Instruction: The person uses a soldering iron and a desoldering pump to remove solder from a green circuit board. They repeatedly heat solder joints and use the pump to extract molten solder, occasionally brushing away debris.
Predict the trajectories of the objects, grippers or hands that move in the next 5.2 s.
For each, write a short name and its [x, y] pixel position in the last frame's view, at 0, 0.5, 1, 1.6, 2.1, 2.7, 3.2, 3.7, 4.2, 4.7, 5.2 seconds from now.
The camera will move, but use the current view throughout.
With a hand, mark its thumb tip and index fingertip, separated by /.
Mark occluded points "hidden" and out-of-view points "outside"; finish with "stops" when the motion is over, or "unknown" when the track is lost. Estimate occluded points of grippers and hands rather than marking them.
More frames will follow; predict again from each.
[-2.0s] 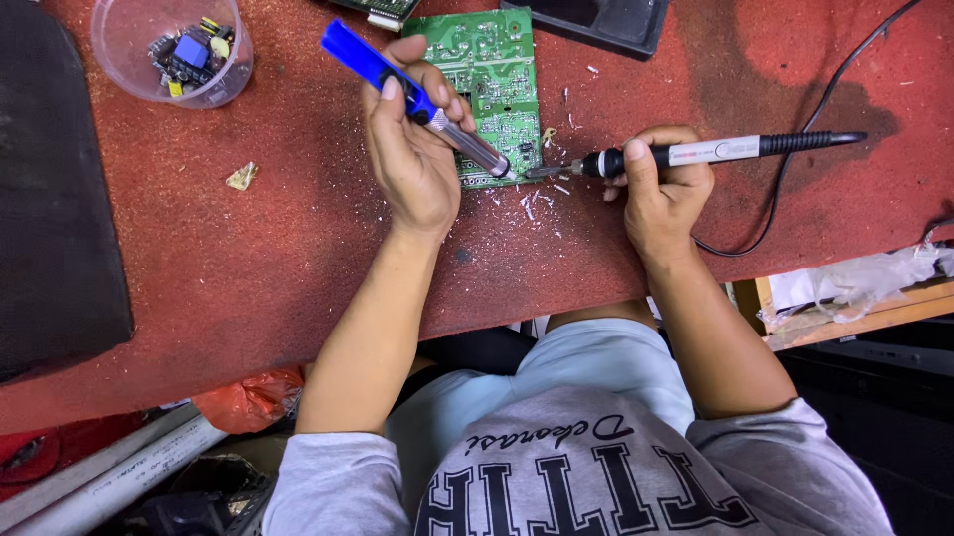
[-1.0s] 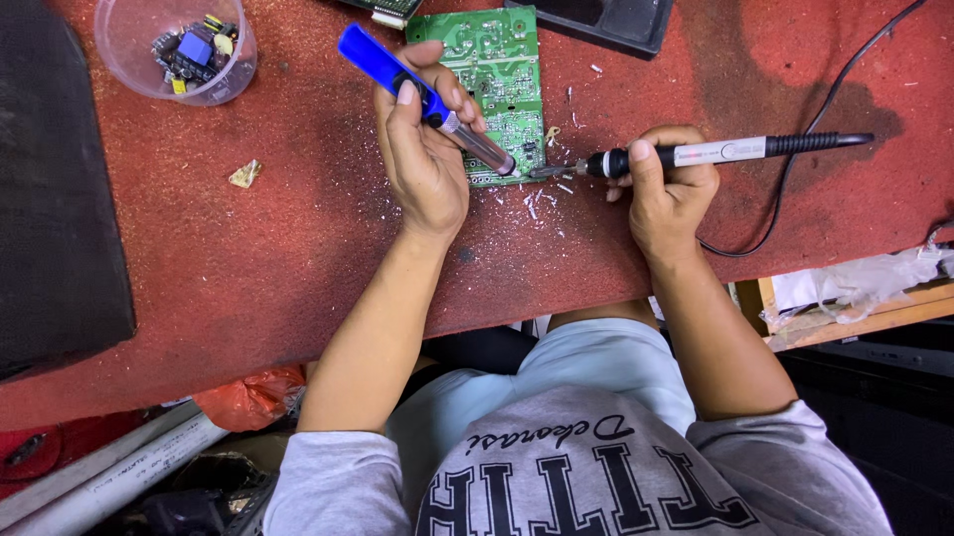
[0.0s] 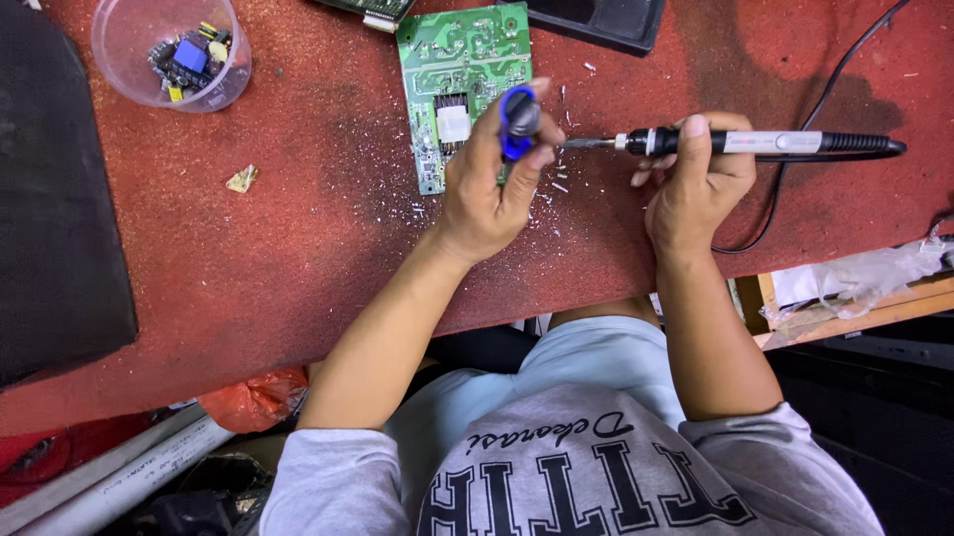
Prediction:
blue and silver desoldering pump: [517, 137] [375, 136] [387, 115] [422, 110] [428, 113] [444, 115] [467, 108] [388, 126] [394, 110] [417, 103] [424, 105]
black and white soldering iron: [721, 141] [696, 144] [683, 145] [680, 149] [681, 149] [688, 149] [708, 143] [687, 146] [678, 144] stops
left hand: [542, 152]/[536, 90] [276, 77]/[382, 138] [366, 87]/[343, 24] [393, 95]/[416, 52] [401, 98]/[422, 57] [420, 106]/[440, 64] [494, 112]/[495, 68] [327, 67]/[403, 109] [360, 74]/[357, 20] [389, 90]/[404, 41] [398, 91]/[410, 42]
right hand: [699, 120]/[692, 132] [655, 128]/[654, 138] [632, 134]/[635, 141] [627, 137]/[631, 143] [626, 138]/[631, 144] [636, 135]/[639, 141] [665, 126]/[666, 137] [637, 133]/[639, 141] [627, 132]/[631, 139] stops

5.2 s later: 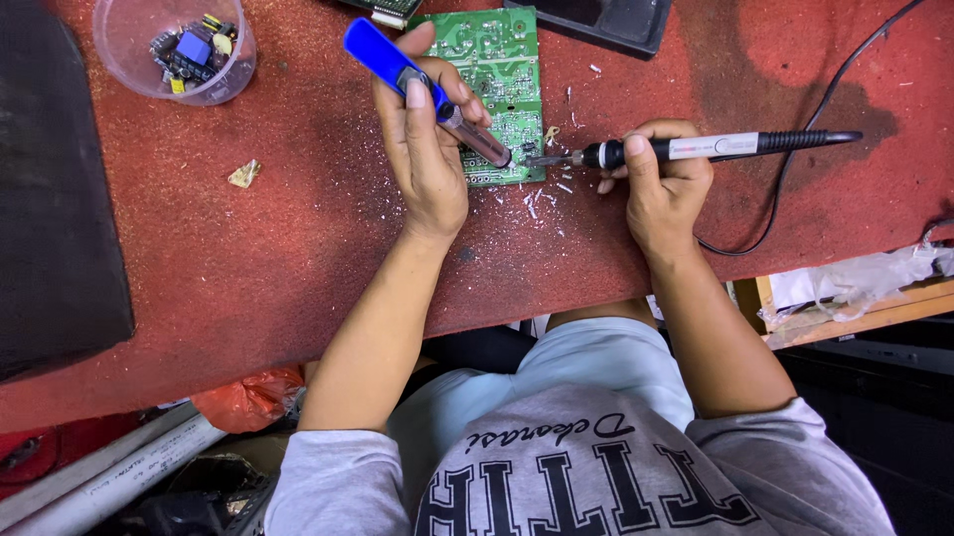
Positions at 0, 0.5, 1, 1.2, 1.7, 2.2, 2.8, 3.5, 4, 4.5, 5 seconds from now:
blue and silver desoldering pump: [438, 101] [449, 104] [468, 108] [506, 109] [408, 119] [410, 105] [425, 100] [438, 103] [453, 102] [436, 88] [402, 108]
black and white soldering iron: [684, 147] [687, 147] [703, 145] [713, 144] [701, 144] [687, 146] [678, 147] [678, 147] [687, 148] [699, 146] [686, 147]
left hand: [414, 87]/[426, 39] [424, 93]/[439, 45] [470, 113]/[471, 52] [531, 119]/[507, 49] [324, 67]/[429, 105] [401, 84]/[391, 24] [403, 85]/[415, 38] [421, 92]/[429, 43] [453, 100]/[452, 48] [453, 79]/[431, 20] [382, 74]/[395, 40]
right hand: [633, 136]/[637, 140] [637, 134]/[639, 140] [659, 129]/[660, 135] [673, 126]/[671, 132] [658, 128]/[657, 135] [638, 136]/[639, 140] [627, 137]/[630, 138] [629, 137]/[632, 141] [638, 137]/[639, 139] [652, 132]/[654, 135] [638, 136]/[639, 140]

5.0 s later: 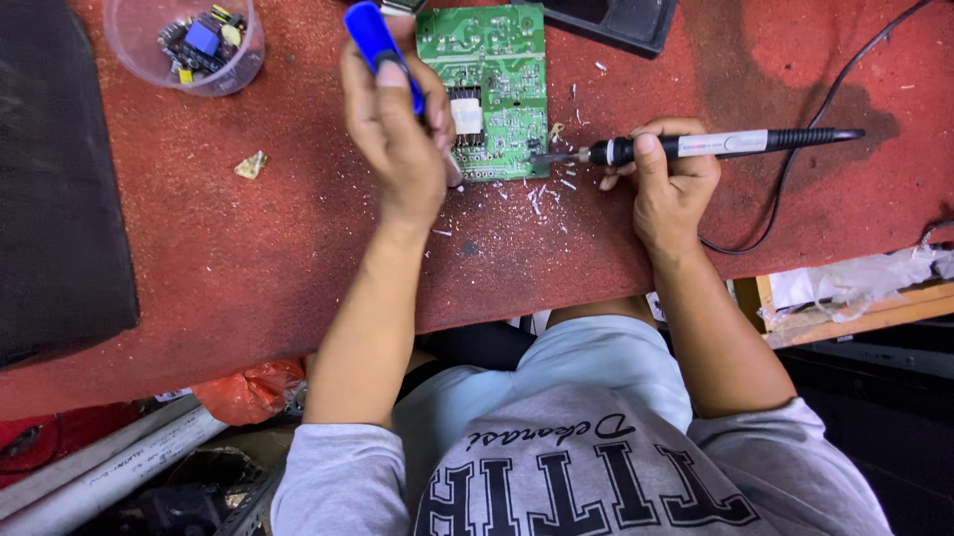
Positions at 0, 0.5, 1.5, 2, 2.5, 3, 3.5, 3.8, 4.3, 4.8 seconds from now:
blue and silver desoldering pump: [411, 100] [407, 90] [427, 90] [429, 90] [429, 90] [432, 91] [440, 93] [472, 98] [407, 91] [396, 95]
left hand: [393, 65]/[407, 32] [382, 64]/[388, 14] [405, 72]/[413, 29] [408, 73]/[415, 28] [406, 73]/[414, 28] [410, 75]/[418, 30] [420, 79]/[428, 32] [499, 96]/[480, 41] [378, 52]/[410, 28] [373, 53]/[372, 1]
right hand: [643, 133]/[644, 138] [625, 138]/[628, 140] [623, 140]/[628, 140] [624, 141]/[628, 141] [624, 142]/[627, 141] [623, 141]/[626, 139] [624, 140]/[625, 139] [660, 130]/[659, 132] [659, 130]/[657, 133] [633, 138]/[635, 139]

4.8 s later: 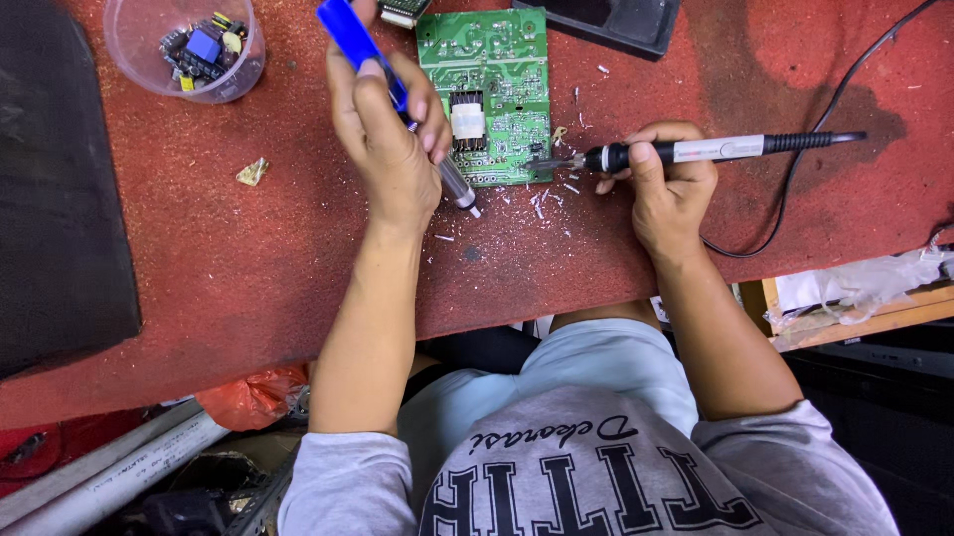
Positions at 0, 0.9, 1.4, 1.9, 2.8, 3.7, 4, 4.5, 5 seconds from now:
blue and silver desoldering pump: [398, 101] [411, 90] [421, 92] [431, 95] [415, 102] [401, 106] [411, 98] [434, 85] [443, 88]
left hand: [374, 60]/[373, 7] [382, 67]/[390, 22] [402, 70]/[406, 26] [412, 77]/[420, 32] [391, 63]/[427, 38] [385, 76]/[366, 26] [389, 73]/[393, 27] [413, 67]/[412, 22] [438, 76]/[429, 25]
right hand: [637, 142]/[639, 142] [621, 148]/[624, 144] [619, 149]/[622, 144] [621, 149]/[623, 145] [645, 139]/[646, 137] [631, 142]/[633, 140] stops

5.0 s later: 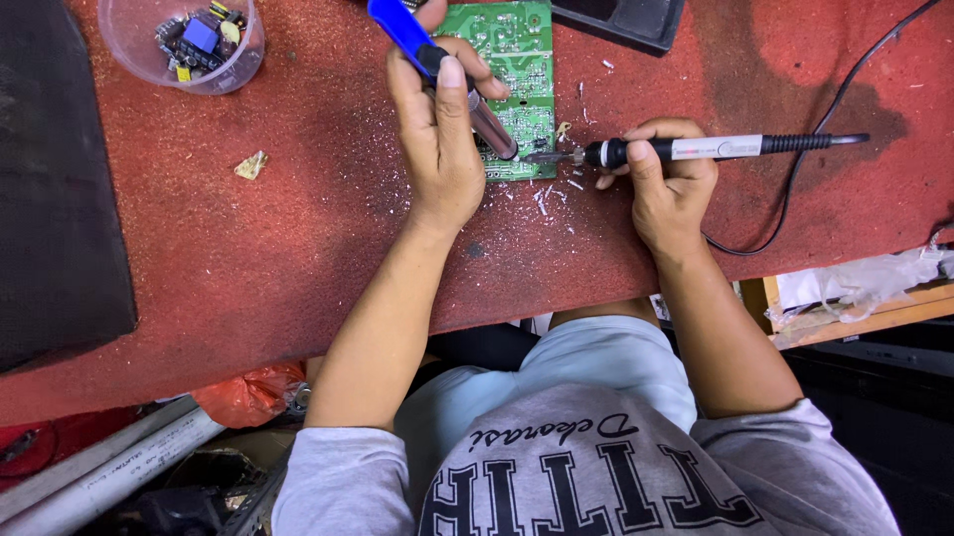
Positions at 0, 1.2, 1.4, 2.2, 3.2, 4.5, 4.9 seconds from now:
blue and silver desoldering pump: [449, 80] [397, 113] [393, 101] [387, 91] [419, 80] [436, 85] [456, 88]
left hand: [444, 68]/[436, 15] [321, 38]/[413, 115] [352, 47]/[416, 81] [367, 54]/[354, 6] [390, 54]/[403, 13] [410, 64]/[421, 18] [438, 68]/[450, 21]

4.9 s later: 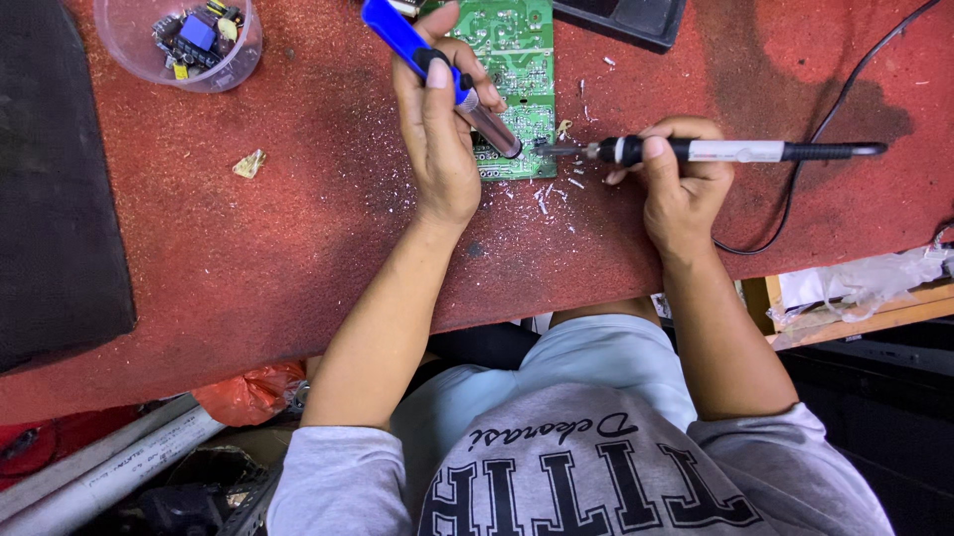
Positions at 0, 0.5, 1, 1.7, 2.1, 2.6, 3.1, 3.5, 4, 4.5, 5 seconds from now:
blue and silver desoldering pump: [455, 86] [472, 88] [383, 112] [391, 90] [373, 76] [353, 66] [360, 70] [336, 70] [396, 74] stops
black and white soldering iron: [702, 150] [727, 145] [713, 143] [699, 147] [674, 163] [715, 150] [720, 156] [727, 156] [716, 159] [711, 160] [725, 149]
left hand: [437, 66]/[449, 18] [492, 78]/[470, 17] [307, 28]/[397, 117] [354, 34]/[371, 14] [328, 35]/[353, 22] [275, 40]/[304, 3] [310, 31]/outside [282, 31]/[323, 7] [353, 38]/[406, 20] [364, 44]/[415, 27] [359, 42]/[411, 27]
right hand: [650, 139]/[657, 137] [686, 127]/[683, 129] [670, 128]/[669, 131] [652, 137]/[652, 132] [618, 159]/[623, 140] [679, 133]/[672, 137] [663, 135]/[678, 143] [676, 136]/[687, 143] [659, 138]/[670, 147] [655, 141]/[664, 146] [685, 130]/[684, 131]

